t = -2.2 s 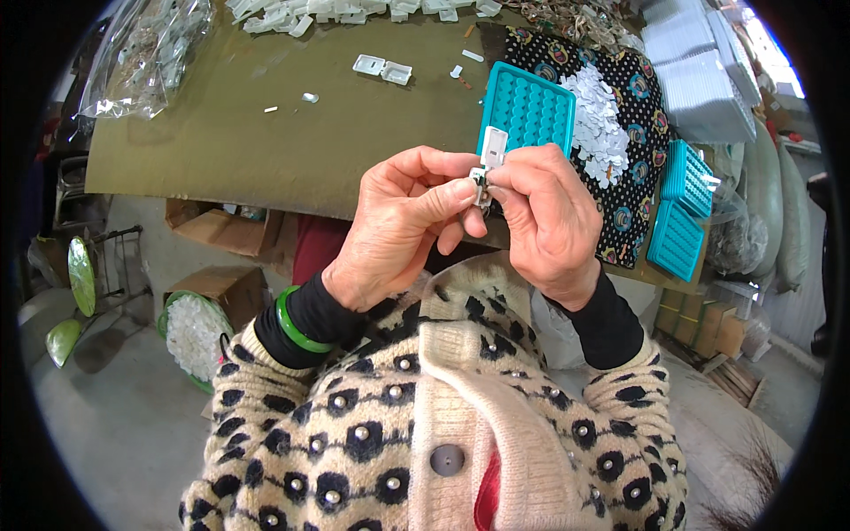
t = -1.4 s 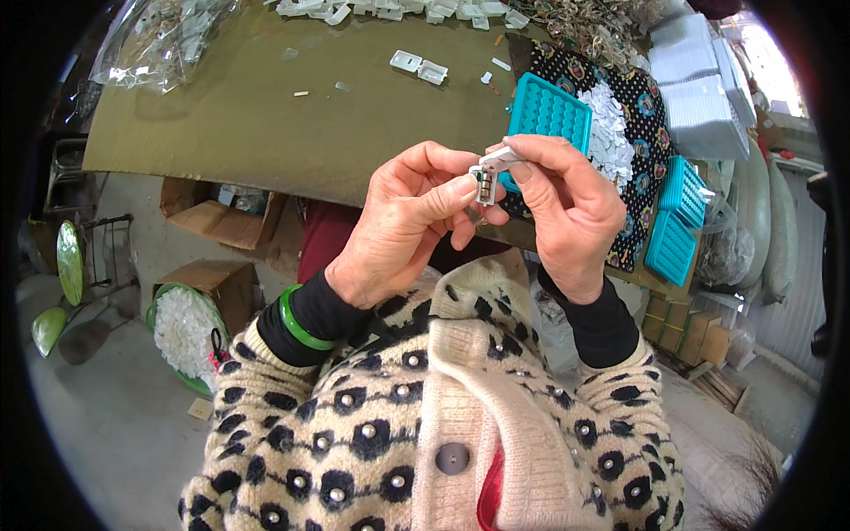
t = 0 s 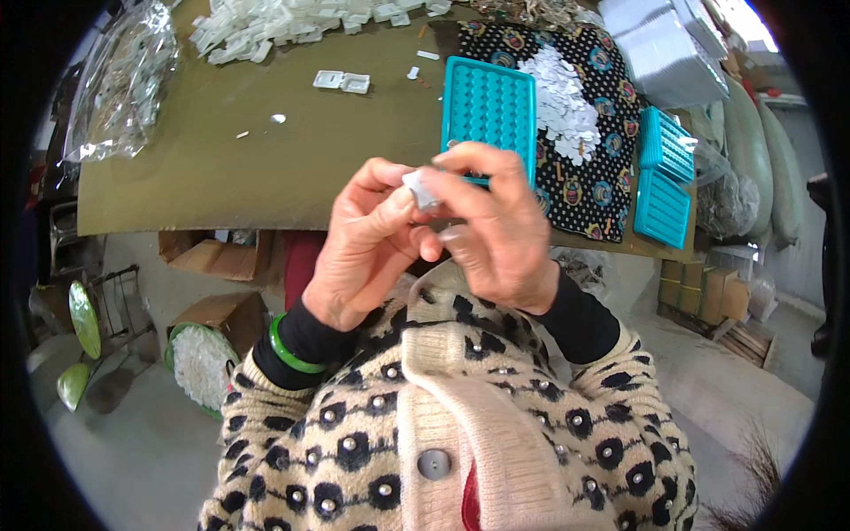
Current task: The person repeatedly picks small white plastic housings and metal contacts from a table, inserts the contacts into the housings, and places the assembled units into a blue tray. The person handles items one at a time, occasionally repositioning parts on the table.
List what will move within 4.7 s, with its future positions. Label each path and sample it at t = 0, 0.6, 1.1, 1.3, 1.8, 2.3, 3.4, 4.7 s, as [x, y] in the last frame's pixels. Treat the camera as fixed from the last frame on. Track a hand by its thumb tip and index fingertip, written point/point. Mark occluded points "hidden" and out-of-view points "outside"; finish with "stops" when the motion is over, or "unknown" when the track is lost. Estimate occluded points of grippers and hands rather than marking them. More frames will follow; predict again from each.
white plastic hinged housing: [421, 189] [416, 187] [422, 187] [427, 190] [458, 204] [457, 201] [438, 194] [410, 174]
small white insulating tab: hidden hidden hidden hidden [522, 180] [479, 193] [456, 186] hidden
left hand: [400, 183]/[411, 174] [396, 184]/[403, 170] [402, 181]/[414, 170] [405, 181]/[422, 169] [438, 196]/[452, 179] [431, 186]/[455, 172] [409, 179]/[433, 165] [400, 149]/[407, 142]
right hand: [444, 214]/[437, 174] [590, 170]/[580, 165] [546, 151]/[553, 146] [553, 145]/[557, 143] [534, 176]/[537, 175] [490, 189]/[495, 182] [468, 178]/[468, 180] [468, 10]/[471, 15]

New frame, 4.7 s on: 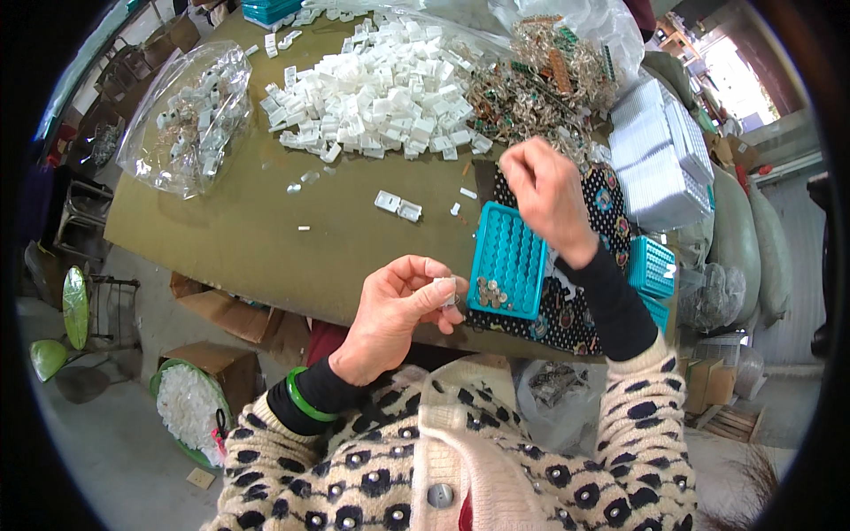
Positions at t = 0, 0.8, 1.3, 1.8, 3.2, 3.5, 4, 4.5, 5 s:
white plastic hinged housing: [448, 299] [437, 303] [411, 281] [423, 282] [430, 320] [412, 349] [387, 315] [352, 257] [378, 270]
white plastic hinged housing: [397, 206] [397, 206] [397, 206] [397, 206] [397, 206] [397, 206] [397, 206] [392, 222] [421, 255]
small circuit board with metal contacts and cord: hidden hidden hidden [527, 150] [461, 283] [440, 323] [413, 281] [402, 200] [430, 223]
small coiled tan cord: hidden hidden [484, 182] [412, 176] stops
left hand: [444, 278]/[448, 271] [434, 279]/[442, 273] [423, 246]/[430, 248] [436, 245]/[445, 244] [435, 282]/[444, 287] [420, 320]/[421, 333] [388, 270]/[400, 282] [379, 242]/[379, 234] [418, 266]/[408, 233]
right hand: [510, 162]/[512, 165] [507, 125]/[503, 133] [524, 131]/[523, 137] [536, 126]/[530, 137] [471, 287]/[470, 279] [457, 327]/[456, 323] [436, 286]/[436, 279] [413, 201]/[412, 194] [443, 232]/[440, 225]

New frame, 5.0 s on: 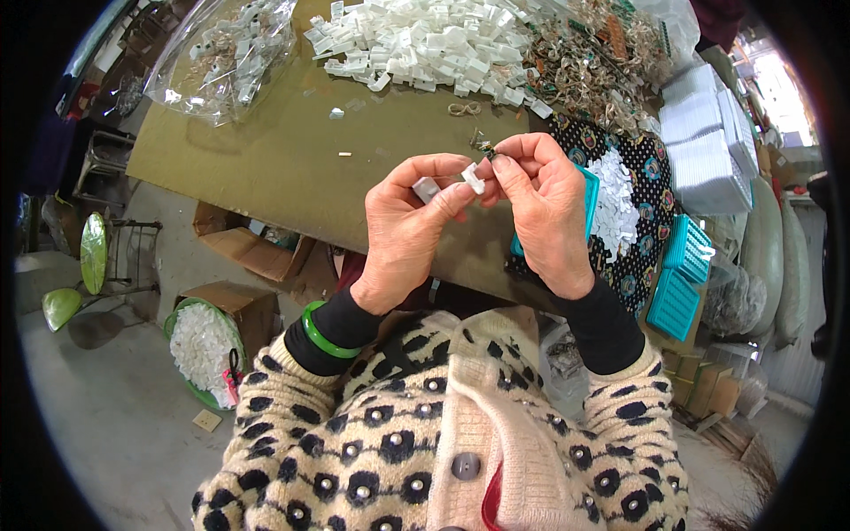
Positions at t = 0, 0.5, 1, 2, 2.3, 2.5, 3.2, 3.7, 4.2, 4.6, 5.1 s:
white plastic hinged housing: [426, 190] [440, 193] [436, 200] [449, 210] [461, 224] [462, 222] [452, 228] [462, 230] stops
white plastic hinged housing: [473, 178] [478, 171] [469, 175] [484, 189] [483, 180] [481, 177] [480, 216] [482, 228] [499, 224] [508, 218] [509, 216]
small circuit board with metal contacts and cord: [485, 147] [484, 173] [487, 192] [495, 196] [497, 196] [496, 197] [477, 226] [485, 228] [492, 230] [503, 231] [503, 229]
silver button cell batteries: hidden hidden hidden hidden hidden hidden hidden hidden [552, 232] [550, 215] [559, 226]
left hand: [468, 189]/[460, 157] [463, 190]/[472, 164] [464, 207]/[466, 172] [482, 197]/[468, 183] [477, 192]/[483, 183] [480, 193]/[480, 171] [477, 228]/[483, 219] [479, 247]/[482, 228] [497, 235]/[503, 221] [504, 236]/[507, 213] [501, 235]/[504, 207]
right hand: [497, 157]/[494, 152] [499, 181]/[494, 177] [502, 197]/[502, 196] [503, 208]/[513, 203] [507, 208]/[517, 210] [506, 209]/[498, 216] [563, 242]/[569, 236] [566, 233]/[570, 234] [556, 236]/[563, 233] [559, 221]/[559, 213] [563, 230]/[567, 227]

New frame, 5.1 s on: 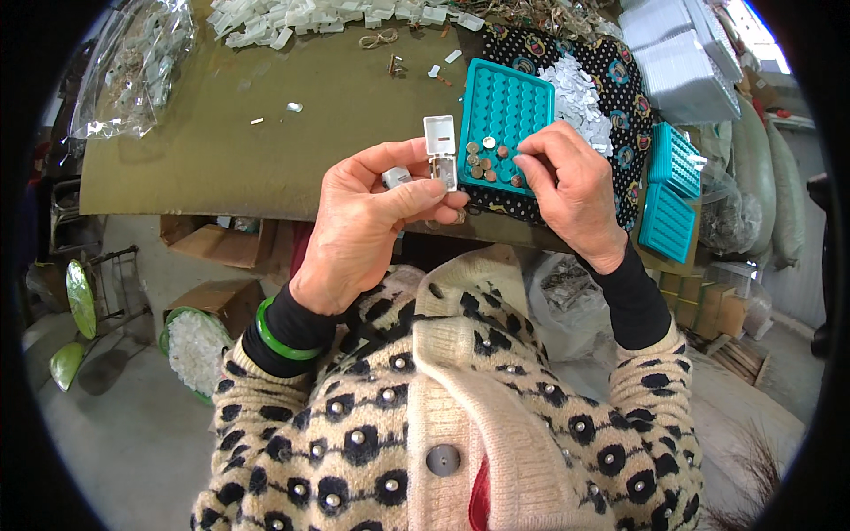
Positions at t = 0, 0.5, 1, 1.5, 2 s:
white plastic hinged housing: [441, 154] [446, 150] [450, 148] [456, 144] [446, 163]
silver button cell batteries: [517, 154] [503, 153] [450, 162] [452, 161] hidden
left hand: [436, 178]/[438, 144] [439, 180]/[439, 143] [448, 179]/[447, 150] [453, 175]/[450, 143] [439, 175]/[440, 160]
right hand: [522, 159]/[526, 154] [510, 157]/[513, 152] [470, 182]/[464, 160] [472, 166]/[469, 156] [524, 179]/[520, 166]

